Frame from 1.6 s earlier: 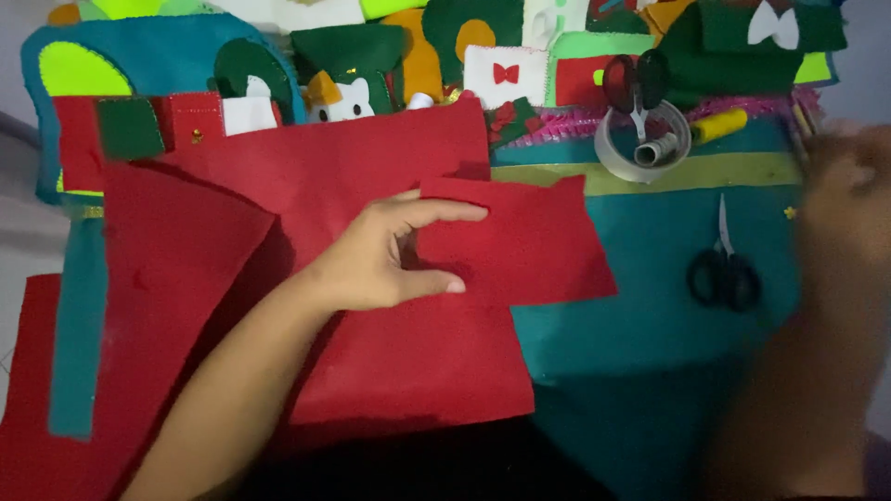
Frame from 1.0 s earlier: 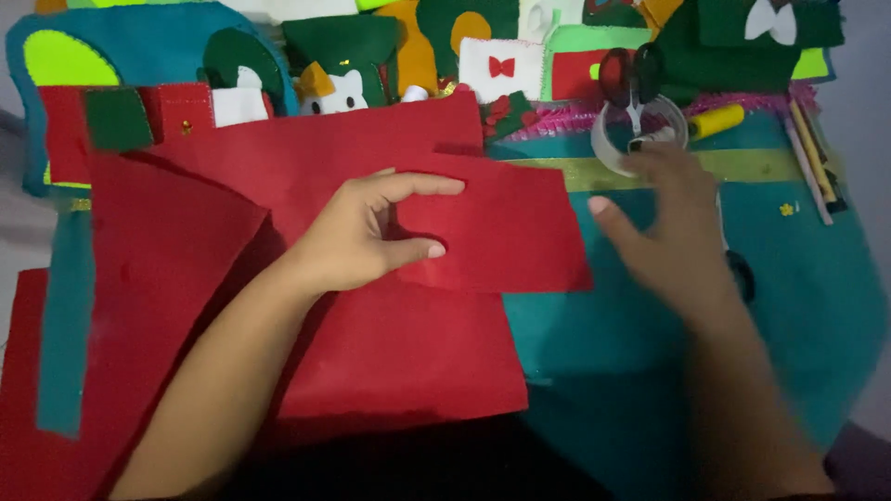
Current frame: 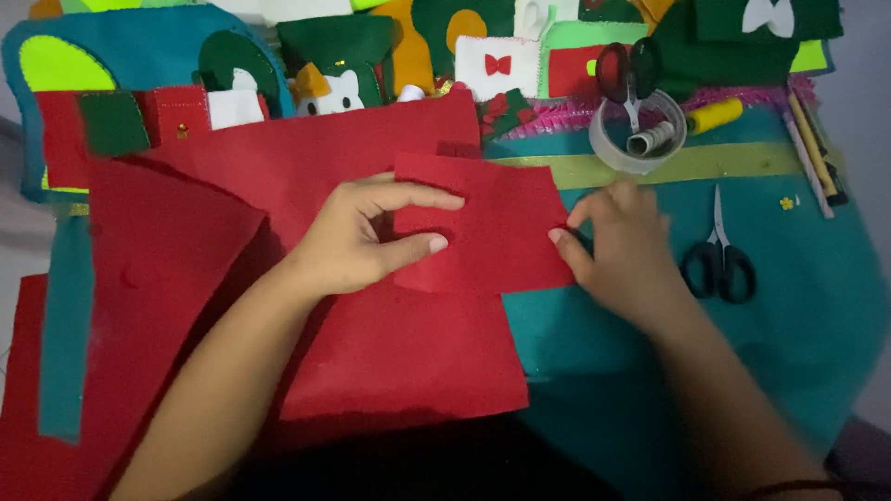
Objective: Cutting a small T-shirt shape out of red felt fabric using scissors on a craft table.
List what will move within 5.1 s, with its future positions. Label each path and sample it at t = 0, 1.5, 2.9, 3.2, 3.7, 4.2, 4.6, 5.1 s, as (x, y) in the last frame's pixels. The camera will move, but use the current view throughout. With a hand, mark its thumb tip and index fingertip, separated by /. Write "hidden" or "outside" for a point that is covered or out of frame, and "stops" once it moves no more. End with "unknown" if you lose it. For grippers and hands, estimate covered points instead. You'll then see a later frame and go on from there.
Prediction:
small red felt piece: (482, 225) (541, 211) (503, 250) (498, 254) (501, 224) (496, 229) (497, 234) (490, 235)
black-handled scissors: (718, 252) hidden (717, 252) (723, 249) (747, 231) (769, 251) (724, 248) (704, 245)
left hand: (449, 245)/(465, 203) (423, 216)/(440, 209) (429, 230)/(449, 212) (435, 251)/(461, 242) (448, 277)/(475, 218) (445, 271)/(469, 218) (445, 280)/(480, 207) (448, 282)/(488, 221)
right hand: (554, 236)/(573, 227) (686, 251)/(673, 261) (696, 279)/(737, 282) (704, 281)/(751, 281) (753, 251)/(774, 235) (757, 256)/(777, 289) (755, 237)/(775, 282) (568, 237)/(577, 231)

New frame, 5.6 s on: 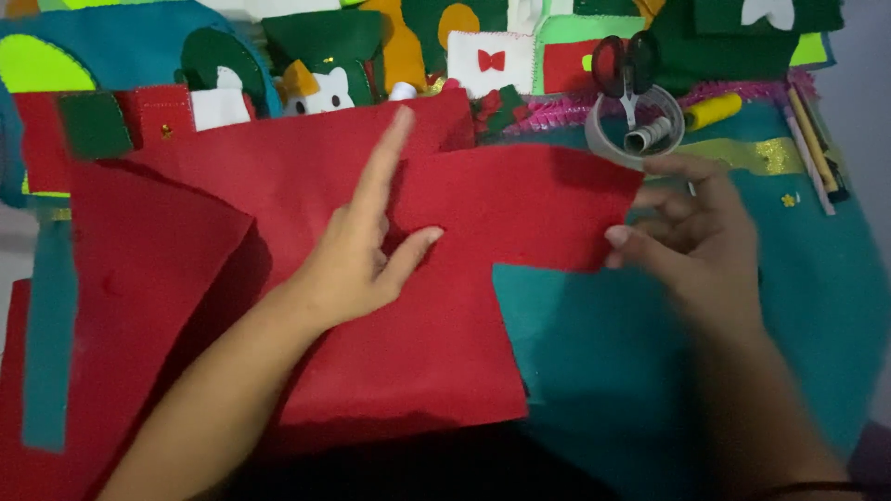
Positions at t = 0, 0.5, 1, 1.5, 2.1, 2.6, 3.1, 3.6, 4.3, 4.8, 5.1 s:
small red felt piece: (515, 206) (546, 260) (539, 251) (551, 259) (515, 263) (471, 321) (492, 306) (487, 284) (500, 327) (494, 245) (475, 225)
left hand: (439, 235)/(405, 121) (422, 259)/(454, 270) (471, 286)/(455, 269) (455, 301)/(463, 273) (467, 315)/(490, 269) (464, 274)/(456, 191) (472, 283)/(516, 253) (452, 252)/(484, 242) (476, 309)/(506, 261) (413, 213)/(438, 207) (432, 233)/(423, 157)
right hand: (615, 234)/(644, 170) (662, 289)/(619, 272) (631, 303)/(618, 227) (523, 334)/(518, 325) (564, 341)/(556, 296) (538, 411)/(500, 407) (531, 318)/(529, 297) (512, 330)/(524, 286) (544, 316)/(543, 314) (739, 212)/(741, 205) (711, 265)/(750, 267)

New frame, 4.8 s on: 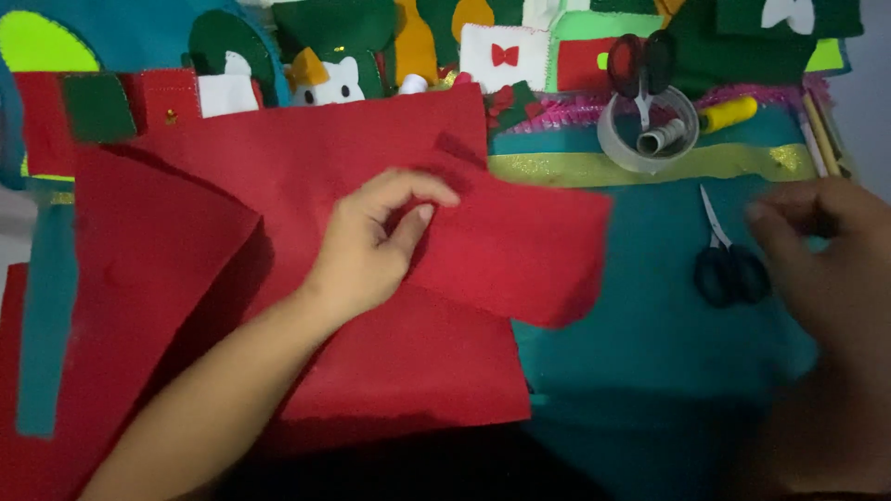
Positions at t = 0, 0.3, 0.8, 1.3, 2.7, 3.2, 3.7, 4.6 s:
small red felt piece: (508, 244) (489, 222) (492, 206) (481, 209) (510, 213) (504, 210) (500, 212) (498, 214)
black-handled scissors: (724, 255) (722, 253) (804, 184) (578, 233) (533, 322) (530, 313) (530, 315) (535, 323)
left hand: (426, 208)/(453, 203) (444, 229)/(438, 151) (459, 251)/(482, 186) (454, 237)/(475, 198) (490, 280)/(497, 210) (491, 278)/(498, 211) (486, 276)/(490, 206) (491, 285)/(492, 213)
right hand: (756, 218)/(758, 210) (722, 270)/(761, 273) (774, 244)/(804, 203) (577, 268)/(605, 207) (511, 352)/(507, 350) (508, 345)/(514, 354) (506, 352)/(504, 340) (522, 359)/(513, 354)

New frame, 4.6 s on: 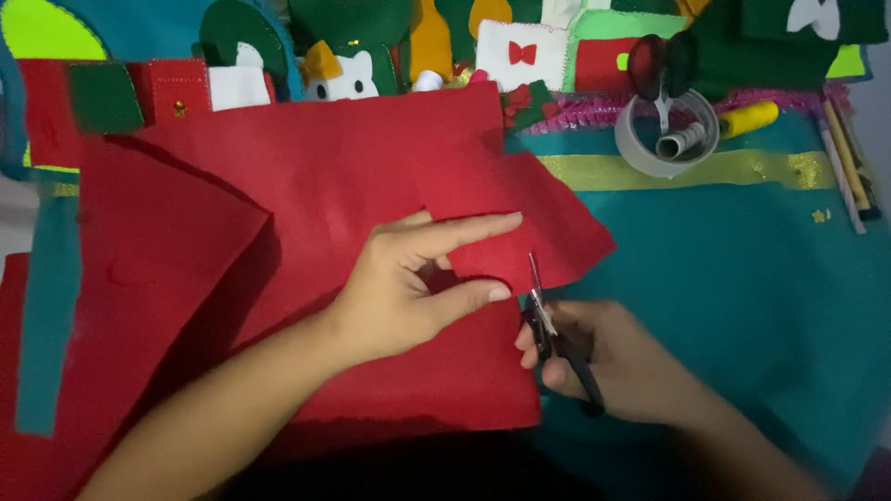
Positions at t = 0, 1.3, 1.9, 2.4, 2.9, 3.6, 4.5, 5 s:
left hand: (506, 292)/(510, 217) (509, 293)/(505, 188) (507, 292)/(500, 184) (512, 298)/(508, 192) (511, 297)/(502, 190) (506, 292)/(506, 197) (507, 291)/(517, 204) (516, 318)/(530, 239)
right hand: (535, 368)/(523, 361) (533, 362)/(529, 363) (526, 369)/(542, 366) (532, 376)/(532, 366) (527, 376)/(530, 368) (531, 377)/(544, 369) (533, 377)/(546, 371) (544, 387)/(538, 372)

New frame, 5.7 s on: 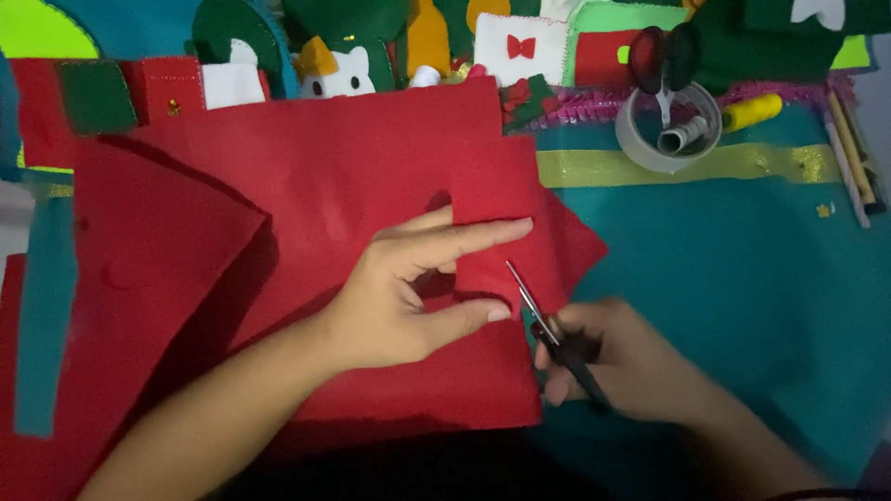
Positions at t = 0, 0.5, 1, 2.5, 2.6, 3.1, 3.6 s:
small red felt piece: (515, 231) (522, 238) (525, 240) (527, 250) stops
left hand: (511, 312)/(522, 223) (516, 325)/(536, 239) (515, 328)/(539, 239) (513, 330)/(541, 250) (512, 334)/(540, 250) (511, 338)/(544, 260) (509, 314)/(533, 245)

